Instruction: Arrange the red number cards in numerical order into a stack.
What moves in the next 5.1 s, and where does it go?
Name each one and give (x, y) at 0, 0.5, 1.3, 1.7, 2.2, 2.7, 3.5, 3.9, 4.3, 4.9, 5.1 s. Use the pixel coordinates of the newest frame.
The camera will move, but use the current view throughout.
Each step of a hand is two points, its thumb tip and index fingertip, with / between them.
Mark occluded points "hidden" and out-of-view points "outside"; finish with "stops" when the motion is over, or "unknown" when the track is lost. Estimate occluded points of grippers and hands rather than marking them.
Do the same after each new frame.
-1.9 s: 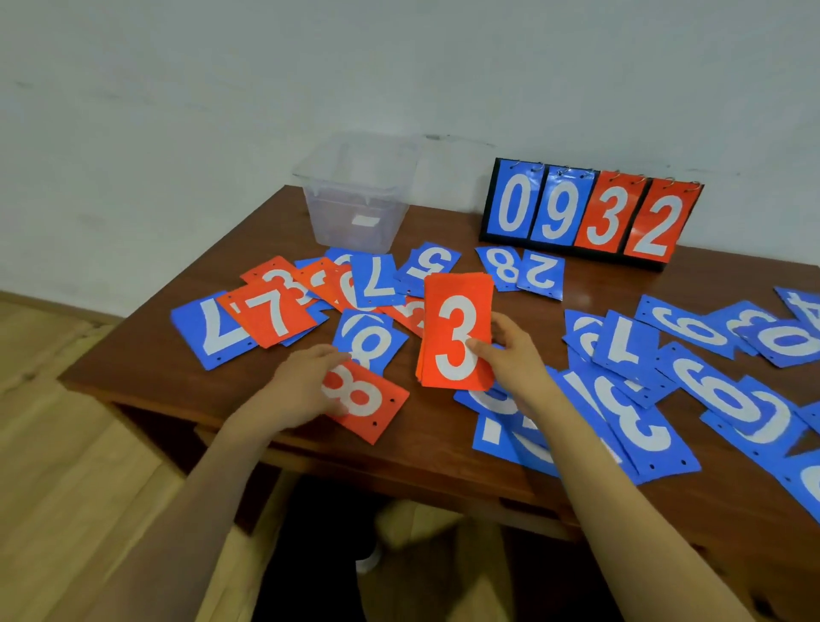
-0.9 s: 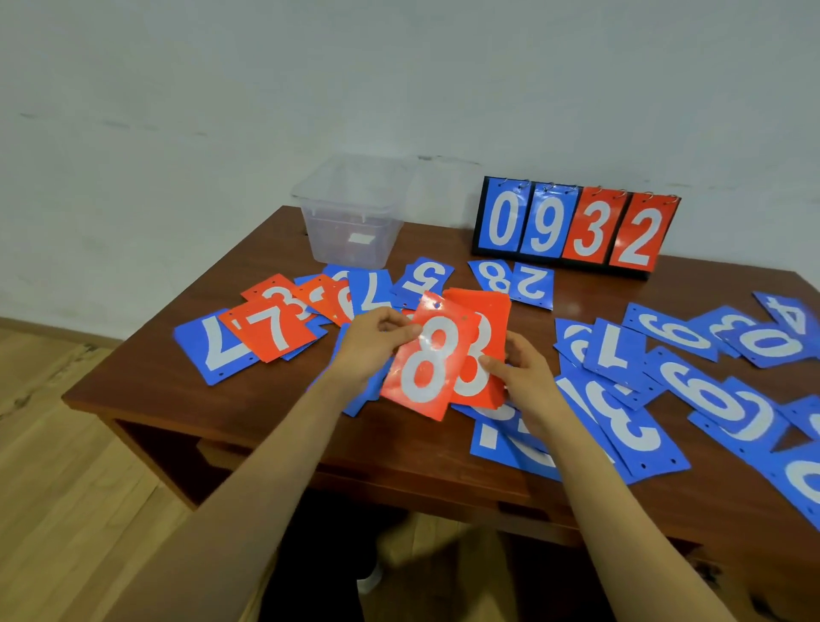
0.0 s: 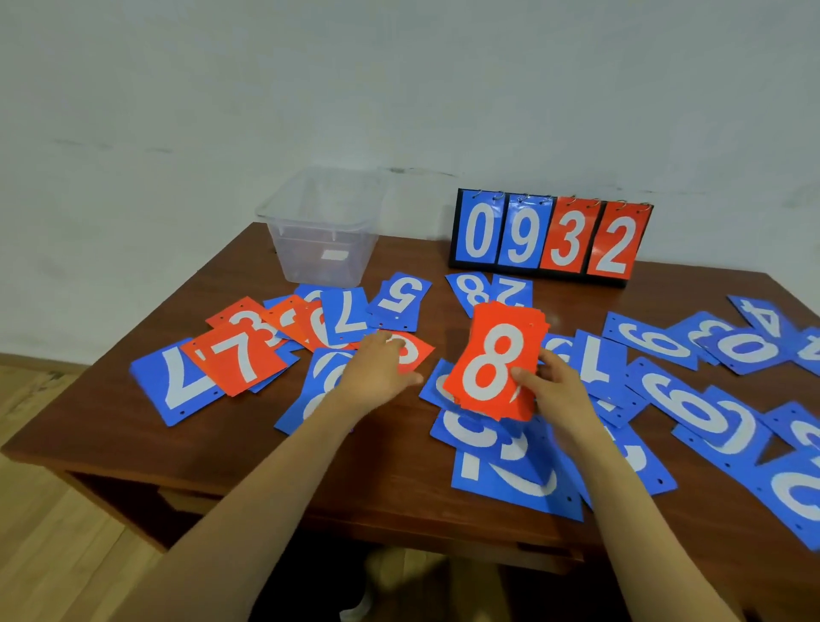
stack of red number cards: (500, 362) (493, 367) (475, 358) (464, 352) (413, 332) (391, 337) (399, 335) (415, 333) (439, 343) (443, 344) (431, 348)
red 5 card: (405, 350) (414, 341) (466, 351) (456, 349) (410, 332) (388, 337) (396, 335) (412, 333) (437, 343) (443, 321) hidden
red 6 card: (315, 326) (315, 326) (315, 326) (315, 326) (315, 326) (321, 325) (320, 299) (320, 294) (379, 323) (417, 366) (415, 365)
left hand: (422, 369)/(401, 336) (409, 341)/(402, 355) (437, 397)/(458, 384) (440, 401)/(449, 377) (358, 342)/(355, 321) (322, 318)/(294, 302) (305, 268)/(302, 268) (294, 258)/(290, 253) (359, 292)/(355, 290) (391, 313)/(386, 307) (396, 311)/(390, 305)
right hand: (511, 360)/(515, 344) (507, 365)/(511, 349) (487, 362)/(483, 349) (485, 349)/(473, 341) (417, 341)/(437, 296) (393, 342)/(416, 289) (404, 340)/(426, 288) (421, 342)/(449, 284) (444, 352)/(473, 294) (443, 359)/(462, 299) (438, 361)/(444, 305)

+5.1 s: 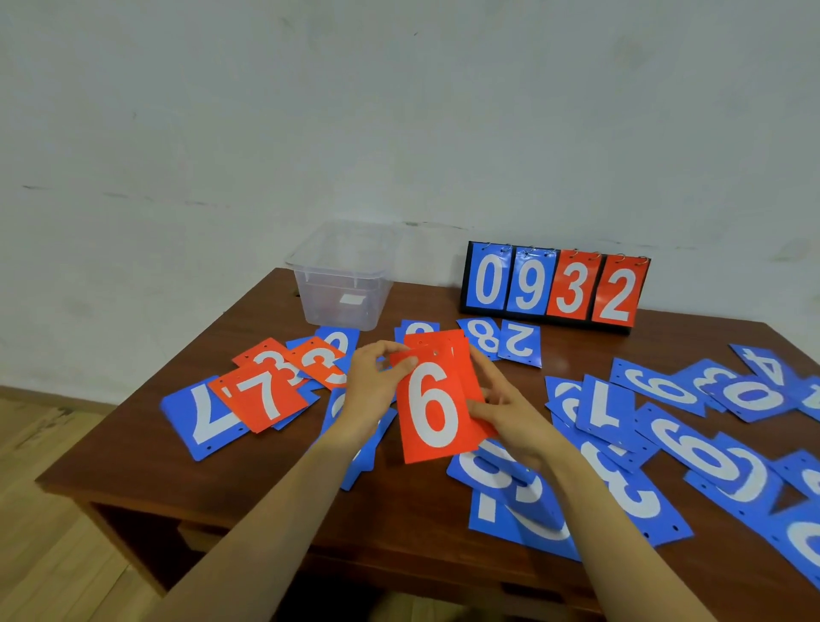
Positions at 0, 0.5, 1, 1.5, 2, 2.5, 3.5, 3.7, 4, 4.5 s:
stack of red number cards: (448, 389) (414, 393) (415, 387) (415, 383) (408, 391) (418, 406) (370, 394) (368, 392) (371, 389) (376, 385)
red 6 card: (433, 405) (413, 400) (416, 391) (415, 389) (409, 398) (428, 417) hidden hidden hidden hidden
red 3 card: (322, 363) (322, 363) (326, 361) (313, 348) (348, 386) (386, 433) (363, 401) (359, 398) (363, 393) (369, 391)
left hand: (416, 353)/(410, 348) (384, 347)/(374, 338) (325, 367)/(300, 334) (291, 313)/(288, 303) (326, 349)/(319, 337) (375, 374)/(372, 362) (270, 395)/(242, 371) (269, 395)/(241, 359) (248, 370)/(236, 354) (242, 341)/(240, 340)
right hand: (455, 402)/(461, 348) (420, 404)/(437, 341) (421, 394)/(435, 343) (421, 390)/(438, 341) (410, 400)/(427, 345) (415, 414)/(418, 367) (377, 402)/(392, 352) (375, 400)/(389, 352) (379, 396)/(392, 349) (385, 393)/(401, 346)

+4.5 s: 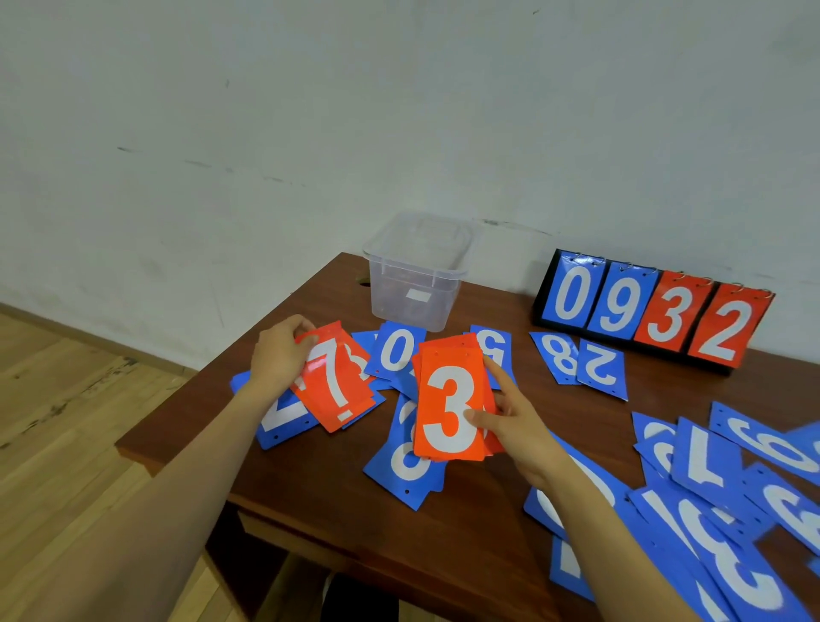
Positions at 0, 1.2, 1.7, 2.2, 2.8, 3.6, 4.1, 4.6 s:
stack of red number cards: (452, 399) (471, 418) (431, 405) (432, 405) (474, 408) (468, 418) (448, 397) (436, 393)
red 7 card: (331, 372) (473, 428) (432, 412) (434, 410) hidden hidden hidden hidden
red 7 card: (343, 414) (343, 414) (335, 397) (334, 395) (470, 430) (479, 425) (447, 387) (433, 385)
left hand: (316, 330)/(313, 329) (450, 364)/(446, 354) (336, 389)/(310, 356) (312, 366)/(310, 342) (437, 365)/(436, 348) (436, 362)/(428, 348) (345, 353)/(315, 328) (327, 320)/(329, 308)
right hand: (463, 410)/(482, 359) (505, 389)/(489, 376) (439, 410)/(452, 353) (442, 410)/(455, 357) (484, 411)/(499, 358) (476, 421)/(492, 370) (458, 398)/(471, 356) (446, 392)/(460, 353)

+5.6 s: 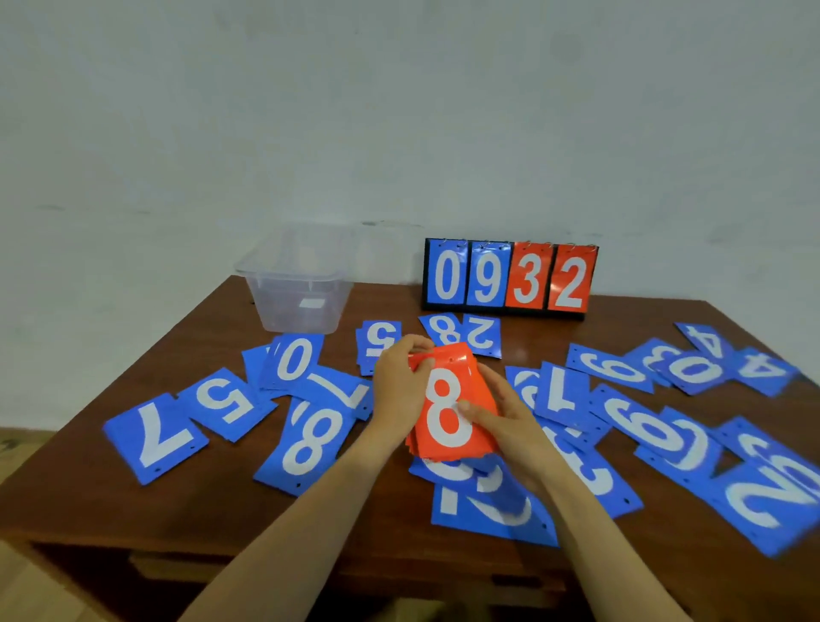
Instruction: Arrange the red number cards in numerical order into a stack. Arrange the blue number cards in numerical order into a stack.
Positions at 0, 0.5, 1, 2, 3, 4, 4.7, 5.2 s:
stack of red number cards: (450, 403) (476, 342) (471, 345) (464, 346) (504, 347) (428, 350) (410, 346) (410, 346)
red 8 card: (448, 407) (472, 356) (466, 360) (461, 361) (501, 355) (429, 357) (413, 357) (413, 357)
blue 5 card: (381, 340) (381, 340) (381, 340) (381, 340) (381, 340) (378, 333) (388, 335) (426, 344)
left hand: (429, 354)/(431, 343) (460, 340)/(453, 322) (466, 357)/(438, 312) (466, 373)/(451, 313) (473, 341)/(472, 334) (370, 362)/(357, 352) (366, 327)/(377, 324) (377, 355)/(342, 351)
right hand: (458, 395)/(471, 363) (482, 355)/(501, 321) (467, 356)/(508, 300) (459, 353)/(490, 302) (509, 354)/(514, 325) (440, 350)/(446, 323) (406, 335)/(400, 301) (437, 337)/(434, 313)

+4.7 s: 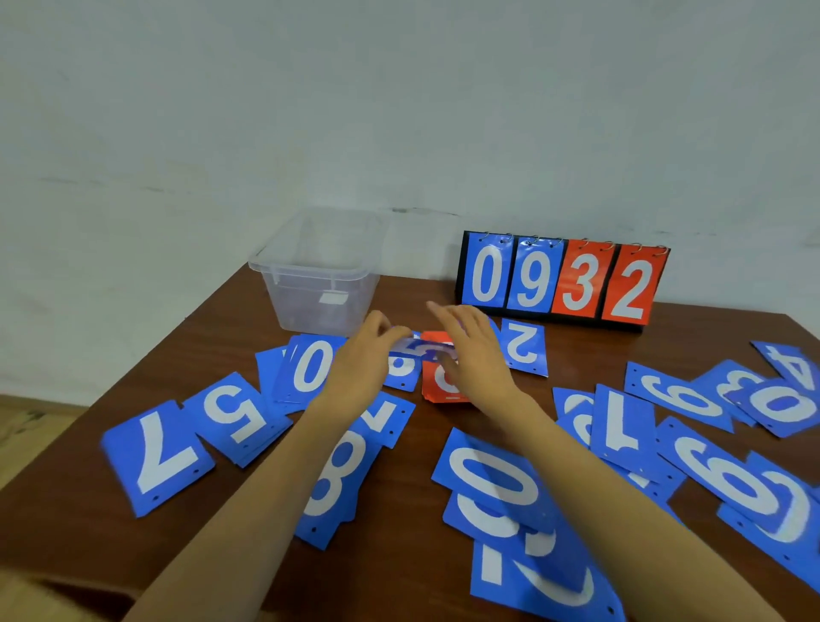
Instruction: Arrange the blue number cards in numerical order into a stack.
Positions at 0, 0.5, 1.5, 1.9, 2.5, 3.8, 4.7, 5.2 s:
blue 5 card: (420, 348) (462, 358) (464, 331) (537, 400) (556, 462) (494, 386) hidden hidden
blue 8 card: (401, 368) (401, 358) (384, 328) (485, 411) hidden (474, 327) hidden hidden
blue card with 2 and 1: (523, 345) (523, 345) (523, 345) (523, 345) (523, 345) (589, 374) (586, 486) (462, 433)
blue 0 card: (493, 478) (493, 478) (493, 478) (493, 478) (493, 478) (493, 478) (493, 478) (495, 513)
stack of blue number cards: hidden hidden hidden hidden hidden hidden (566, 474) (455, 424)
left hand: (395, 340)/(409, 336) (405, 366)/(366, 357) (369, 307)/(354, 290) (495, 320)/(508, 315) (530, 459)/(524, 430) (469, 373)/(460, 346) (558, 485)/(554, 450) (437, 446)/(426, 417)
right hand: (441, 349)/(436, 309) (476, 352)/(473, 322) (483, 327)/(485, 309) (549, 369)/(557, 365) (564, 438)/(584, 452) (615, 349)/(599, 320) (598, 422)/(619, 417) (488, 518)/(497, 456)

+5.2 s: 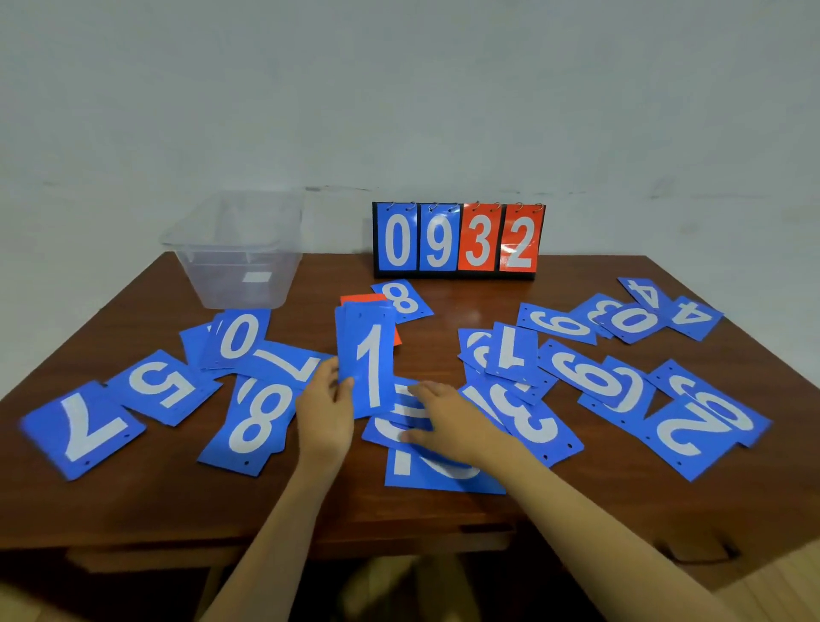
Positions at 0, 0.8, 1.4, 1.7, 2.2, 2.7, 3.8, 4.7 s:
blue 0 card: (404, 423) (429, 330) (433, 380) (406, 384) (342, 386) (329, 377) hidden hidden
blue card with 5 and 6: (402, 426) (402, 426) (404, 421) (406, 418) (407, 414) (413, 356) (354, 389) (391, 393)
blue 2 card: hidden (420, 418) (420, 418) (420, 418) (420, 418) (420, 418) (414, 411) (454, 340)
stack of blue number cards: (365, 358) (363, 375) (403, 381) (407, 382) (342, 384) (329, 375) (350, 378) (393, 381)
left hand: (350, 376)/(340, 356) (352, 386)/(335, 364) (391, 394)/(382, 366) (389, 392)/(378, 367) (328, 398)/(311, 375) (316, 390)/(296, 368) (335, 388)/(316, 364) (377, 383)/(361, 357)
right hand: (400, 430)/(408, 384) (465, 329)/(458, 321) (465, 383)/(462, 378) (440, 384)/(450, 343) (406, 431)/(408, 397) (441, 353)/(434, 348) (402, 436)/(412, 387) (488, 333)/(479, 322)

